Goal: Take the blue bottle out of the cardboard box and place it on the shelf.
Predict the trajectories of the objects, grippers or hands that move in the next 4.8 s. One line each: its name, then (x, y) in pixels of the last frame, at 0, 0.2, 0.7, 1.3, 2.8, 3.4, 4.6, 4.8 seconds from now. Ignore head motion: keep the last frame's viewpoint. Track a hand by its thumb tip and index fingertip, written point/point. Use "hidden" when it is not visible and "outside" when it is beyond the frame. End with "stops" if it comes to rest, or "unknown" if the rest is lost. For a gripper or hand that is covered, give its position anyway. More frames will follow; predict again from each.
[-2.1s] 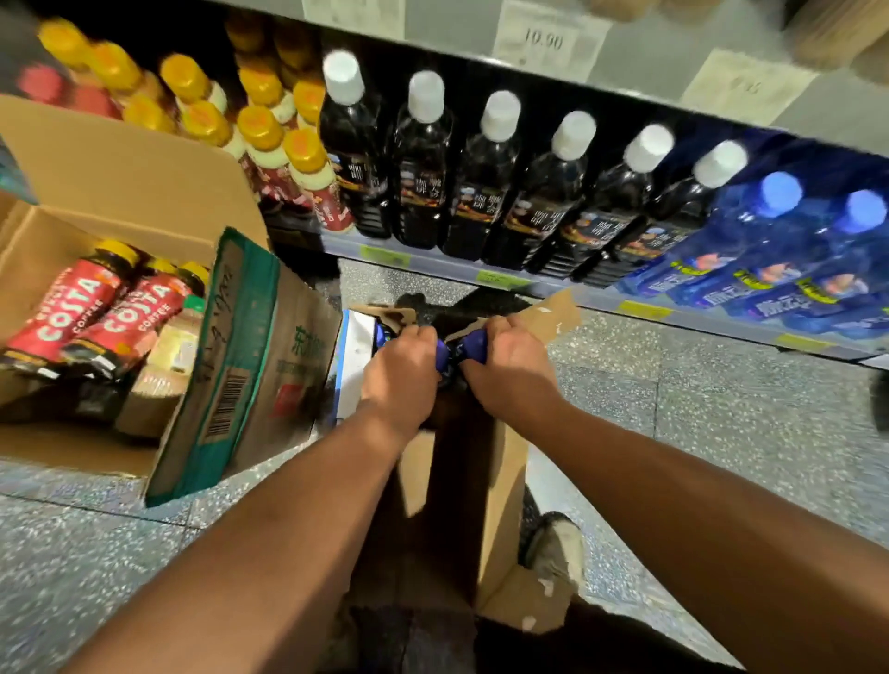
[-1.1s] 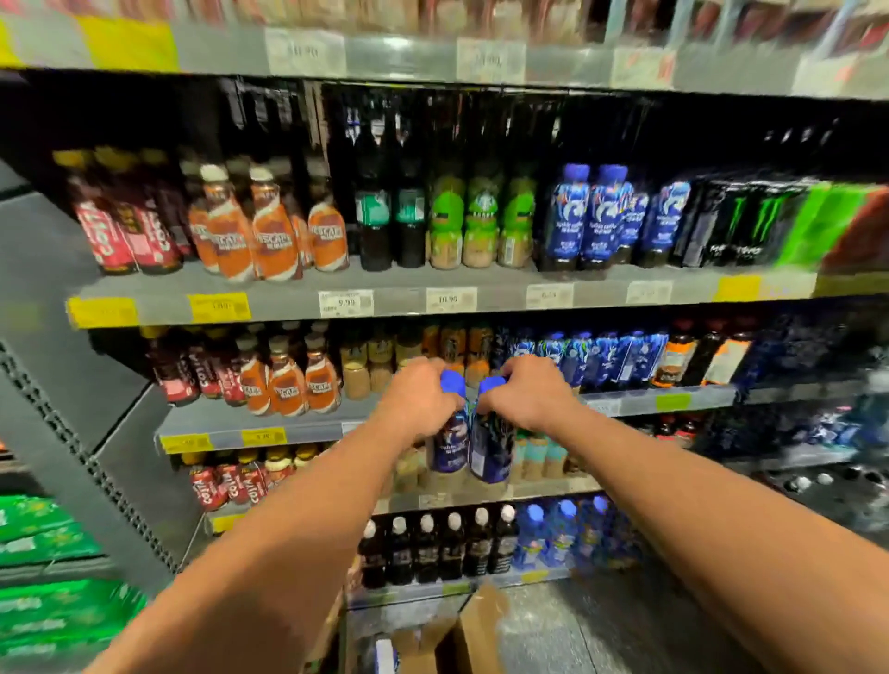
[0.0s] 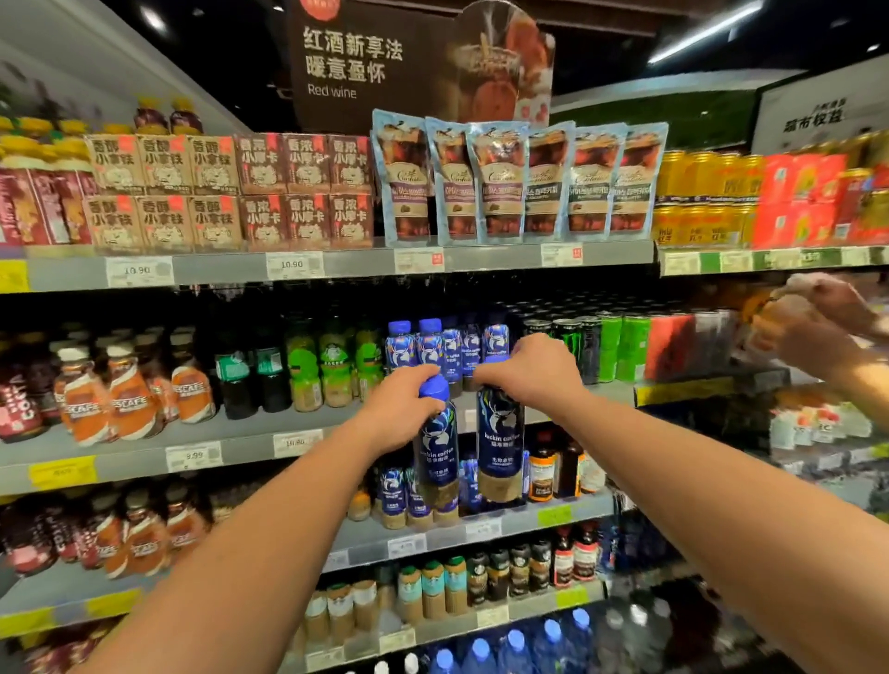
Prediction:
blue latte bottle with tan base: (436, 442) (453, 455) (450, 447) (432, 386) (341, 373) stops
blue latte bottle with tan base: (500, 431) (536, 435) (526, 448) (491, 381) (370, 363) stops
blue black-coffee bottle with dark base: (431, 347) (431, 347) (431, 347) (431, 347) (431, 347) (431, 347) (437, 362) (451, 359)
left hand: (442, 401)/(434, 364) (454, 411)/(444, 376) (452, 404)/(444, 373) (432, 343)/(428, 319) (339, 337)/(342, 324) (342, 362)/(329, 321) (415, 384)/(391, 376) (417, 381)/(390, 376)
right hand: (476, 371)/(518, 377) (506, 379)/(545, 384) (504, 393)/(535, 401) (477, 331)/(509, 338) (344, 315)/(374, 326) (362, 335)/(377, 333) (427, 385)/(439, 377) (440, 384)/(451, 374)

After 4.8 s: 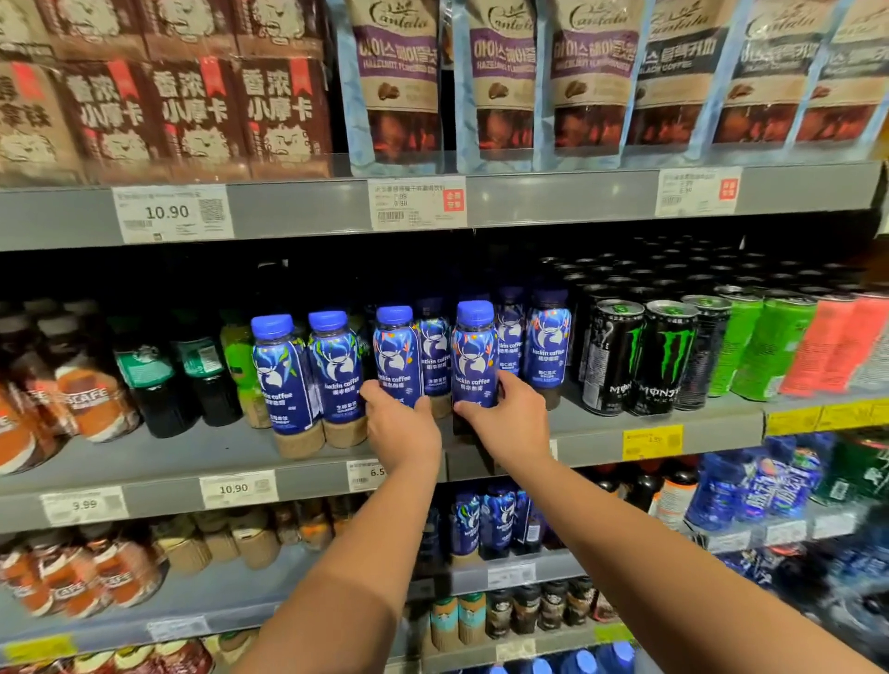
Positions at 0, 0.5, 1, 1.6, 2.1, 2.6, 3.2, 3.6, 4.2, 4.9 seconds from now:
blue latte bottle with tan base: (288, 386) (288, 386) (288, 386) (288, 386) (288, 386) (286, 382) (308, 379) (372, 375) (390, 360) (389, 359)
blue latte bottle with tan base: (338, 378) (338, 378) (338, 378) (338, 378) (338, 378) (334, 377) (360, 375) (422, 373) (438, 369) (438, 370)
blue black-coffee bottle with dark base: (397, 368) (449, 368) (521, 360) (530, 359) stops
blue black-coffee bottle with dark base: (475, 363) (521, 361) (566, 356) (576, 357) stops
left hand: (420, 396)/(380, 386) (471, 397)/(431, 388) (534, 408)/(503, 390) (544, 408)/(511, 381) (376, 412)/(361, 395) (305, 414)/(269, 398) (333, 418)/(297, 392) (395, 418)/(360, 389) (410, 391)/(372, 384) (396, 397)/(379, 398)
right hand: (456, 404)/(474, 387) (507, 397)/(516, 377) (541, 402)/(569, 379) (559, 401)/(591, 386) (422, 430)/(429, 425) (328, 414)/(353, 404) (339, 422)/(362, 398) (399, 420)/(421, 399) (416, 420)/(448, 395) (418, 420)/(448, 401)

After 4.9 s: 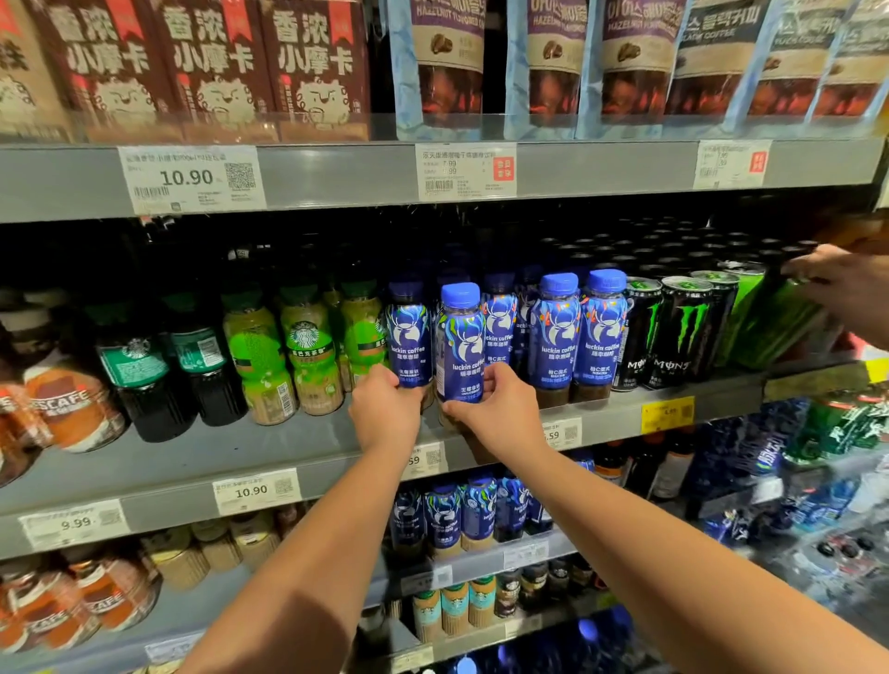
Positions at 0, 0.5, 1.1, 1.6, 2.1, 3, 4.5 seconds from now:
blue latte bottle with tan base: (461, 353) (411, 358) (398, 370) (397, 381) stops
left hand: (416, 383)/(399, 386) (399, 376)/(395, 366) (382, 428)/(372, 407) (296, 623)/(284, 590) outside outside outside
right hand: (445, 405)/(473, 384) (402, 420)/(426, 395) (410, 428)/(426, 420) (353, 610)/(373, 571) outside outside outside

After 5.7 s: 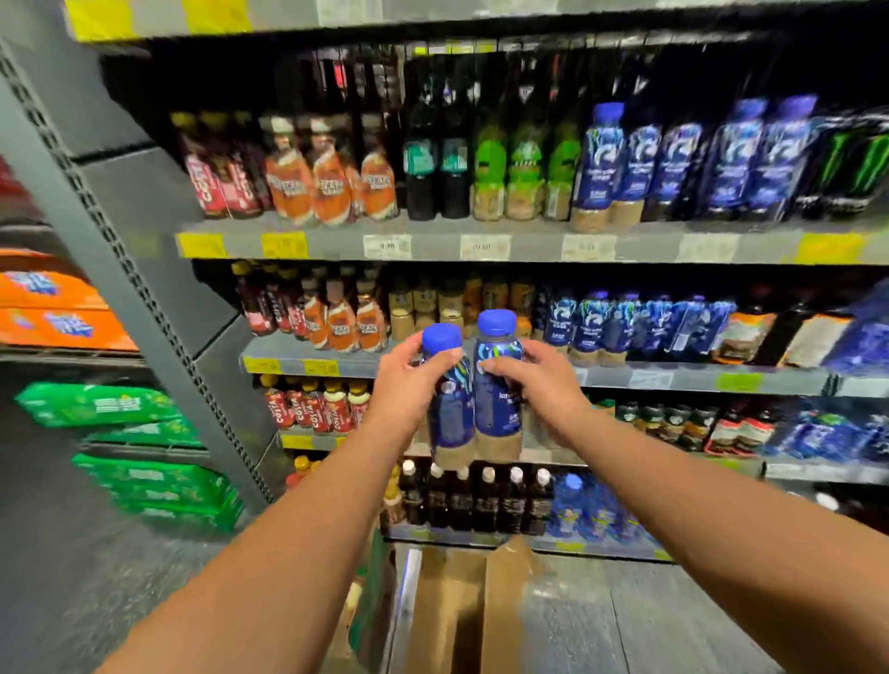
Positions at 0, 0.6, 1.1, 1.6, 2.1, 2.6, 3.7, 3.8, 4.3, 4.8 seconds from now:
blue latte bottle with tan base: (449, 396) (529, 288) (578, 212) (654, 118) (651, 132) (637, 161) (629, 167) stops
blue latte bottle with tan base: (497, 386) (587, 276) (641, 197) (705, 122) (692, 138) (675, 161) (666, 167) stops
left hand: (459, 355)/(452, 337) (543, 197)/(548, 208) (623, 135)/(608, 129) (682, 60)/(669, 30) (674, 76)/(661, 56) (653, 111)/(646, 97) (595, 201)/(583, 172) (594, 209)/(576, 183) (628, 202)/(571, 184) (621, 201)/(566, 182)
right hand: (481, 369)/(482, 357) (558, 230)/(571, 237) (613, 198)/(635, 171) (670, 126)/(701, 106) (665, 141)/(691, 120) (650, 165)/(678, 139) (644, 204)/(665, 190) (645, 206)/(665, 190) (638, 206)/(672, 192) (644, 211)/(660, 192)

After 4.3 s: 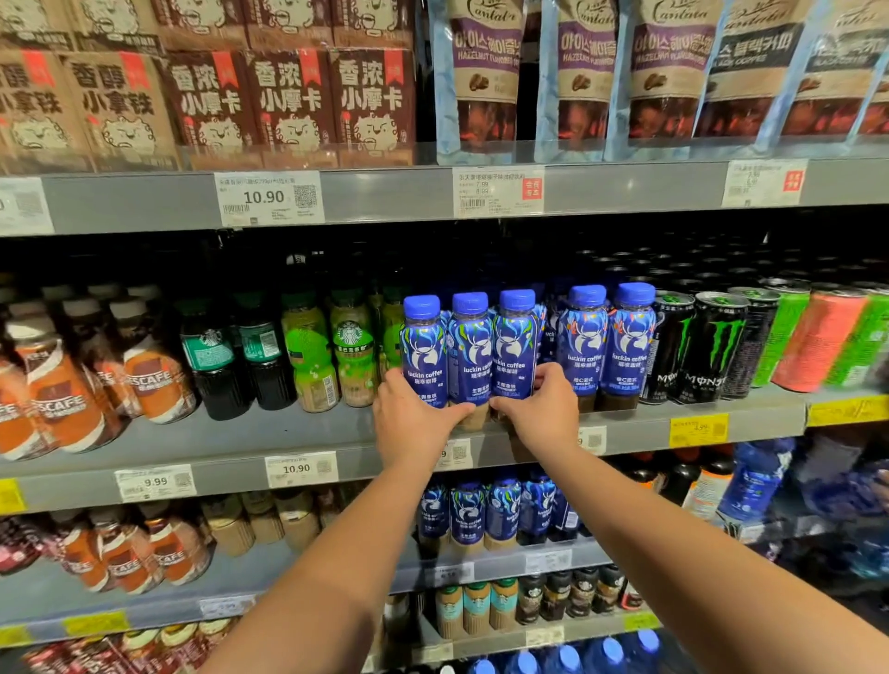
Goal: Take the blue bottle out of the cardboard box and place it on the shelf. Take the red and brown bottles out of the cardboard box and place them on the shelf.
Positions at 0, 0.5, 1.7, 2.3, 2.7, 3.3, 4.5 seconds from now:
left hand: (475, 402)/(408, 375) (469, 397)/(404, 369) (394, 470)/(378, 450) outside outside outside outside
right hand: (490, 399)/(526, 381) (499, 403)/(514, 377) (473, 455)/(492, 433) outside/(387, 647) outside outside outside

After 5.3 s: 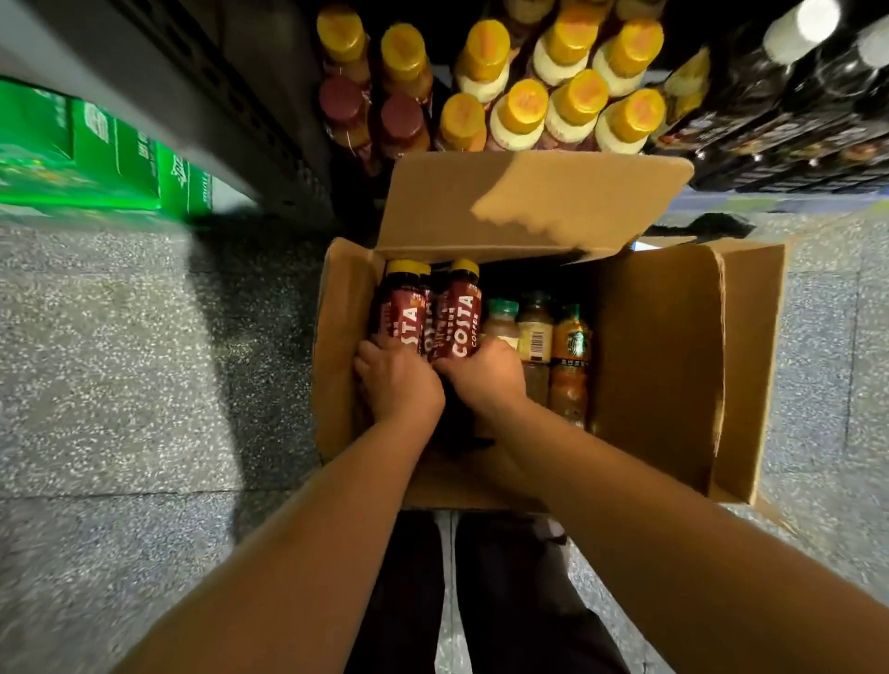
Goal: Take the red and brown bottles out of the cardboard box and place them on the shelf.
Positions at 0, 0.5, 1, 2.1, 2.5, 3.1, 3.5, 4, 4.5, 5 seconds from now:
red and brown Costa bottle: (404, 320) (416, 342) (458, 288) hidden hidden hidden hidden hidden hidden hidden
red and brown Costa bottle: (457, 320) (464, 347) (544, 304) hidden hidden hidden hidden hidden hidden hidden
left hand: (417, 357)/(370, 333) (435, 371)/(393, 347) (491, 355)/(471, 311) unknown
right hand: (434, 357)/(456, 353) (453, 388)/(476, 360) (504, 413)/(509, 359) unknown

